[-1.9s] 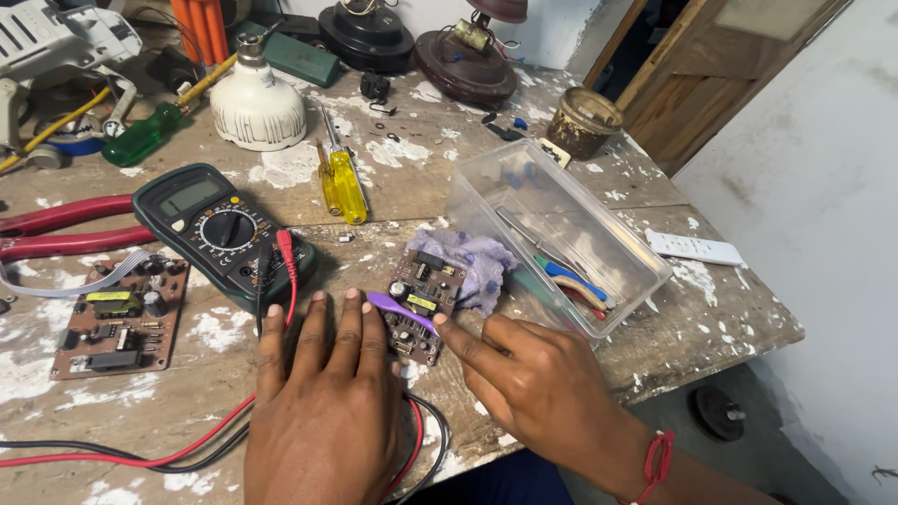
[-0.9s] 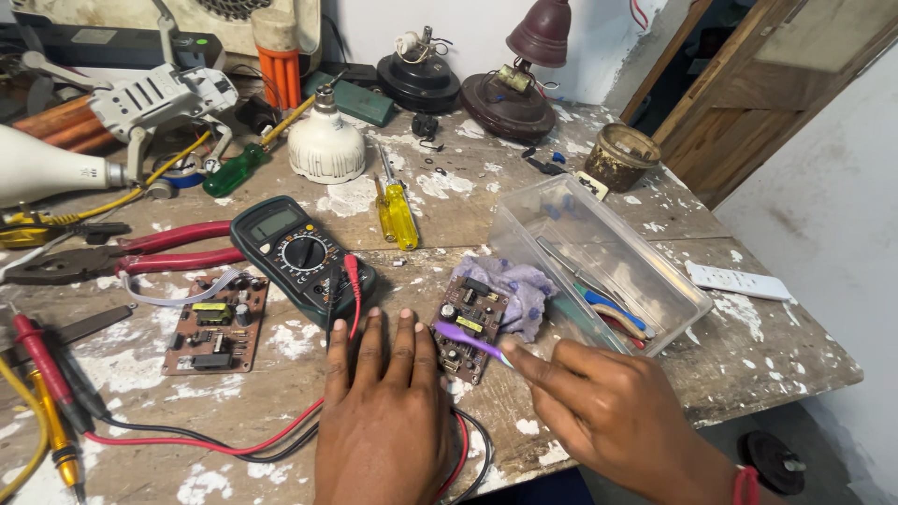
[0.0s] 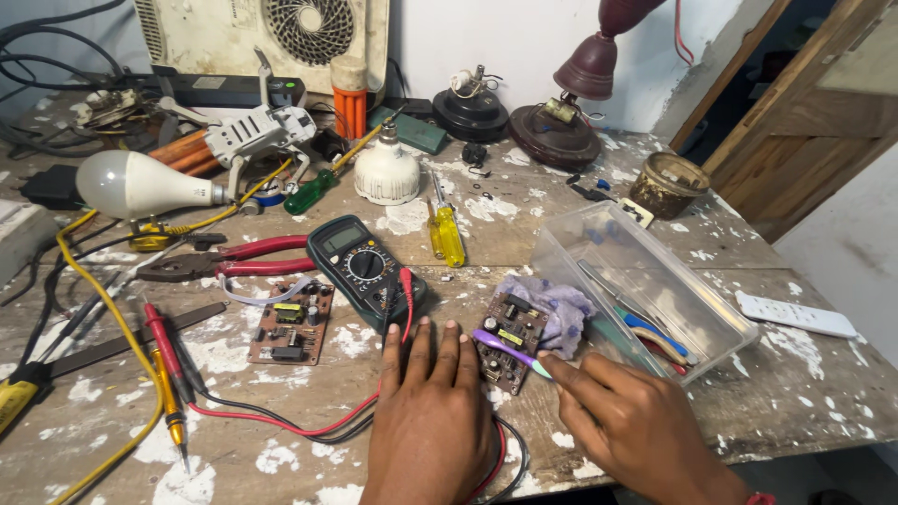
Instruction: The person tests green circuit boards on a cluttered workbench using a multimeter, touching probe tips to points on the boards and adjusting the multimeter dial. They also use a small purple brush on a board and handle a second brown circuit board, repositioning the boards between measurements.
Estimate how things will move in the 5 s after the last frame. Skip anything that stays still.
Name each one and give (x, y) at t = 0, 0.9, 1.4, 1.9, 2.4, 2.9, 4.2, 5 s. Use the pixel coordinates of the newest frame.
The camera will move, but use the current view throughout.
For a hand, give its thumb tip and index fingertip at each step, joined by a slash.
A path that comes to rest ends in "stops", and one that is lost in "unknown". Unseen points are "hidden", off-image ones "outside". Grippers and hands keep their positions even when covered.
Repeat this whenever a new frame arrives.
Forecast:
purple toothbrush: (528, 361) (586, 312) (517, 290) (493, 294) (476, 290) (463, 285) (487, 272) (487, 272)
green and brown circuit board with ribbon cable: (293, 324) (293, 324) (293, 324) (293, 324) (293, 324) (293, 324) (293, 326) (300, 307)
left hand: (473, 388)/(459, 335) (476, 387)/(462, 337) (478, 381)/(457, 346) (469, 369)/(451, 343) (462, 370)/(445, 334) (298, 336)/(209, 313) (313, 356)/(247, 310) (311, 353)/(246, 349)
right hand: (564, 398)/(545, 355) (611, 346)/(606, 303) (536, 299)/(534, 277) (535, 293)/(516, 280) (505, 280)/(491, 275) (474, 253)/(466, 233) (288, 271)/(278, 256) (349, 206)/(347, 207)

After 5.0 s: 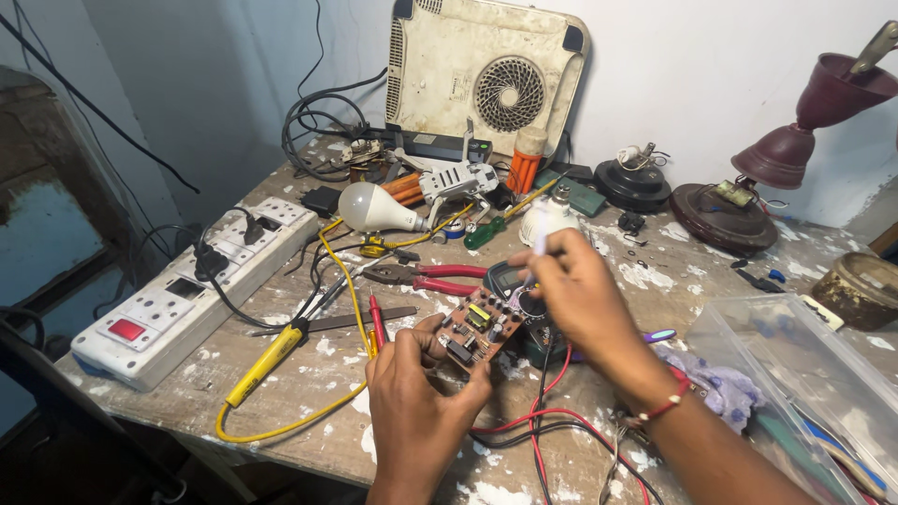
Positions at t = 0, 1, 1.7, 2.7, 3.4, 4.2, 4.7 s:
purple toothbrush: (654, 337) (654, 337) (654, 337) (654, 337) (637, 342) (619, 347) (611, 362)
green and brown circuit board with ribbon cable: (477, 330) (481, 365) (490, 373) (509, 382) (658, 371) (612, 424) (621, 433)
left hand: (483, 371)/(438, 353) (429, 351)/(429, 359) (453, 348)/(431, 353) (521, 437)/(474, 338) (676, 419)/(625, 336) (608, 472)/(582, 366) (613, 481)/(590, 374)
right hand: (534, 255)/(529, 255) (549, 343)/(526, 335) (536, 362)/(516, 318) (559, 359)/(524, 336) (730, 365)/(706, 339) (674, 354)/(672, 345) (638, 361)/(631, 347)

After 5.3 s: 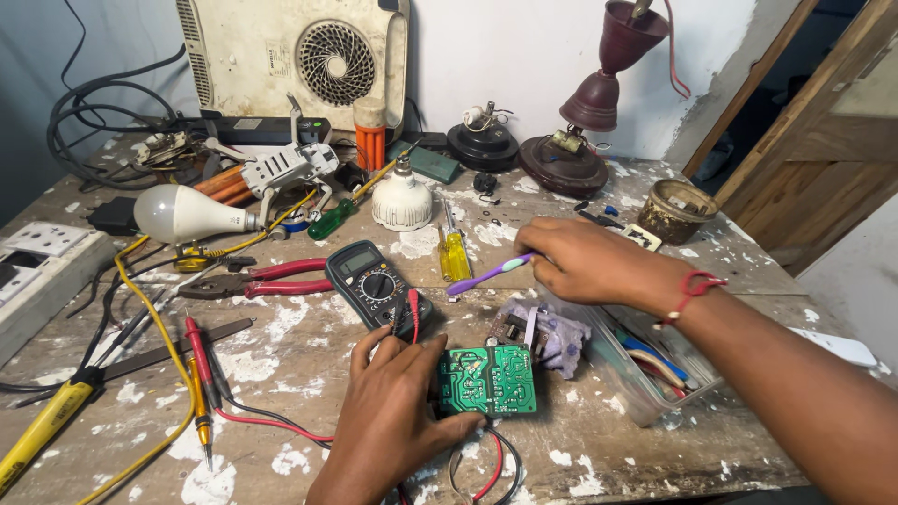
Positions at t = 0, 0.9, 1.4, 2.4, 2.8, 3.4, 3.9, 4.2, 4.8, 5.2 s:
purple toothbrush: (508, 265) (484, 312) (477, 327) (502, 357) (537, 343) (526, 347) (522, 322) (518, 328) (521, 338) (515, 327)
green and brown circuit board with ribbon cable: (484, 380) (485, 379) (478, 379) (483, 365) (474, 358) stops
left hand: (473, 429)/(443, 331) (468, 429)/(442, 337) (462, 424)/(434, 342) (479, 408)/(430, 346) (470, 407)/(424, 340) (471, 408)/(423, 346) (466, 408)/(423, 351) (463, 405)/(422, 343) (465, 403)/(424, 331) (464, 403)/(425, 339)
right hand: (537, 267)/(524, 253) (499, 309)/(503, 297) (482, 326)/(487, 305) (515, 351)/(528, 313) (553, 343)/(574, 315) (532, 346)/(551, 318) (529, 321)/(546, 301) (526, 326)/(545, 304) (529, 336)/(545, 316) (519, 325)/(540, 306)

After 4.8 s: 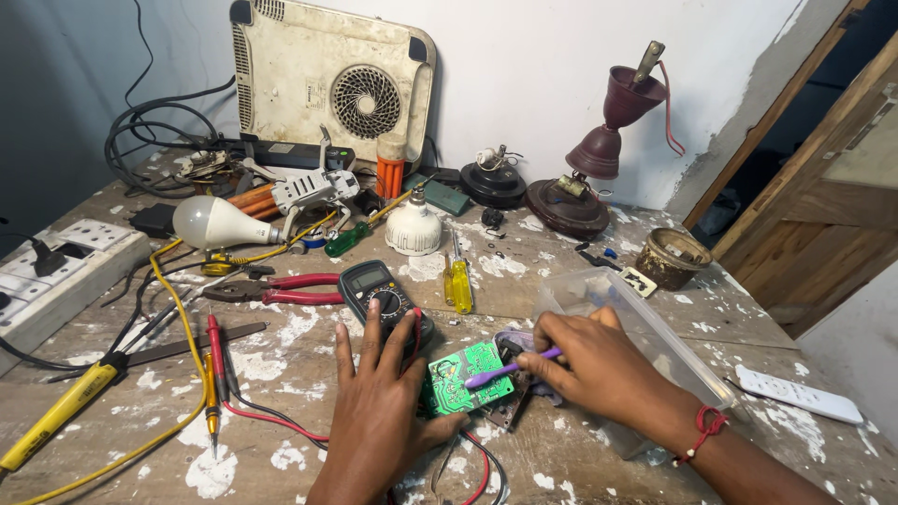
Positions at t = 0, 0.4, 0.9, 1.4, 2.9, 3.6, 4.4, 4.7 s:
purple toothbrush: (516, 366) (511, 355) (513, 364) (526, 366) (521, 379) (490, 388) (511, 348) (504, 370)
right hand: (524, 364)/(541, 347) (515, 353)/(537, 337) (517, 360)/(537, 346) (527, 366)/(548, 350) (528, 378)/(550, 360) (496, 386)/(517, 369) (516, 351)/(542, 338) (511, 370)/(538, 352)

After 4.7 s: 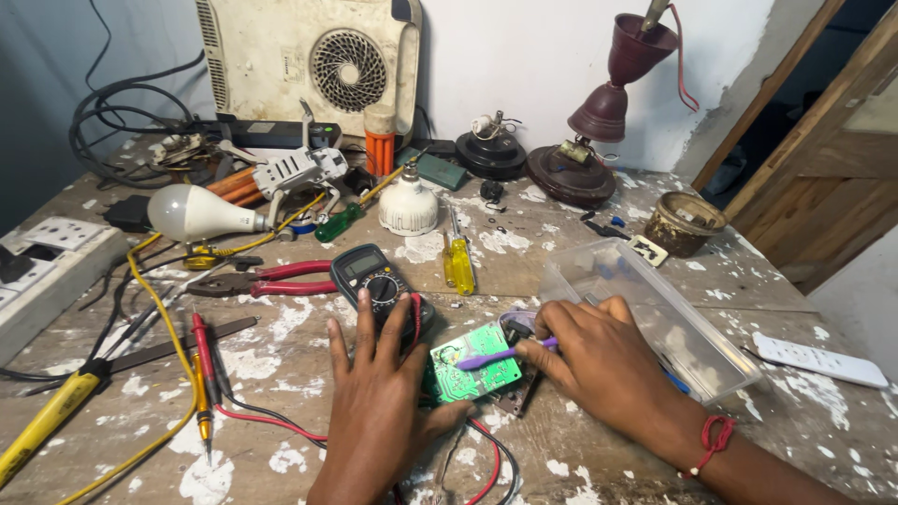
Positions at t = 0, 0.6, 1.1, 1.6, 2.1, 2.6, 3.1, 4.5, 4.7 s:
purple toothbrush: (511, 352) (526, 340) (528, 348) (523, 347) (517, 347) (531, 345) (551, 339) (531, 314) (550, 289)
right hand: (518, 352)/(546, 331) (537, 341)/(562, 324) (537, 349)/(561, 331) (532, 349)/(558, 333) (525, 349)/(554, 332) (537, 346)/(561, 334) (556, 338)/(580, 322) (538, 315)/(562, 304) (556, 293)/(569, 283)

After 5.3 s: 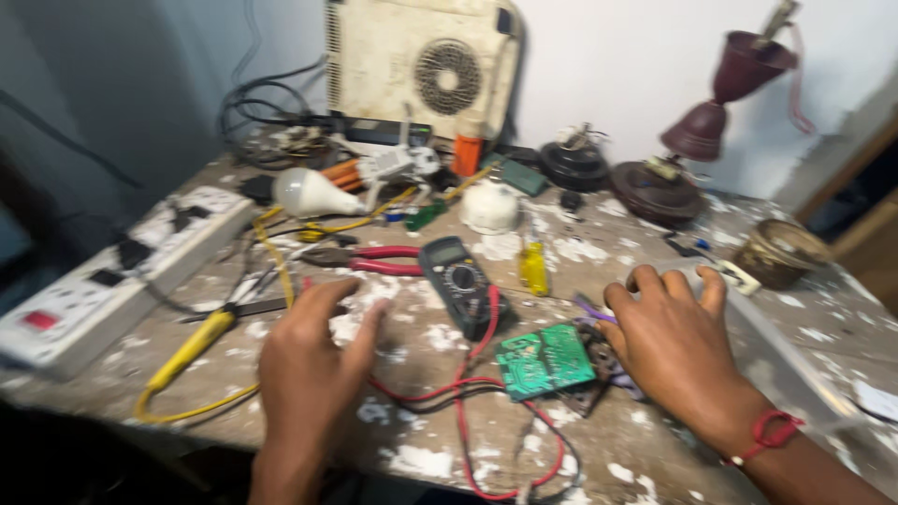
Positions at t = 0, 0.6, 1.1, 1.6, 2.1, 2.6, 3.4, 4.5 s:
purple toothbrush: (600, 314) (630, 333) stops
red multimeter probe: (309, 286) (309, 286) (318, 296) (366, 257) (469, 304) (523, 306) (641, 345) (612, 364)
black multimeter probe: (321, 318) (321, 318) (314, 297) (358, 261) (457, 302) (504, 299) (526, 336) (522, 359)
left hand: (380, 311)/(356, 290) (287, 336)/(260, 327) (293, 345)/(262, 336) (340, 339)/(318, 292) (445, 343)/(457, 285) (502, 340)/(505, 295) (525, 356)/(526, 333) (529, 374)/(530, 354)
right hand: (606, 332)/(611, 302) (347, 322)/(372, 314) (320, 319)/(351, 319) (360, 269)/(388, 277) (461, 306)/(465, 331) (516, 309)/(512, 309) (631, 352)/(659, 324) (603, 375)/(612, 363)

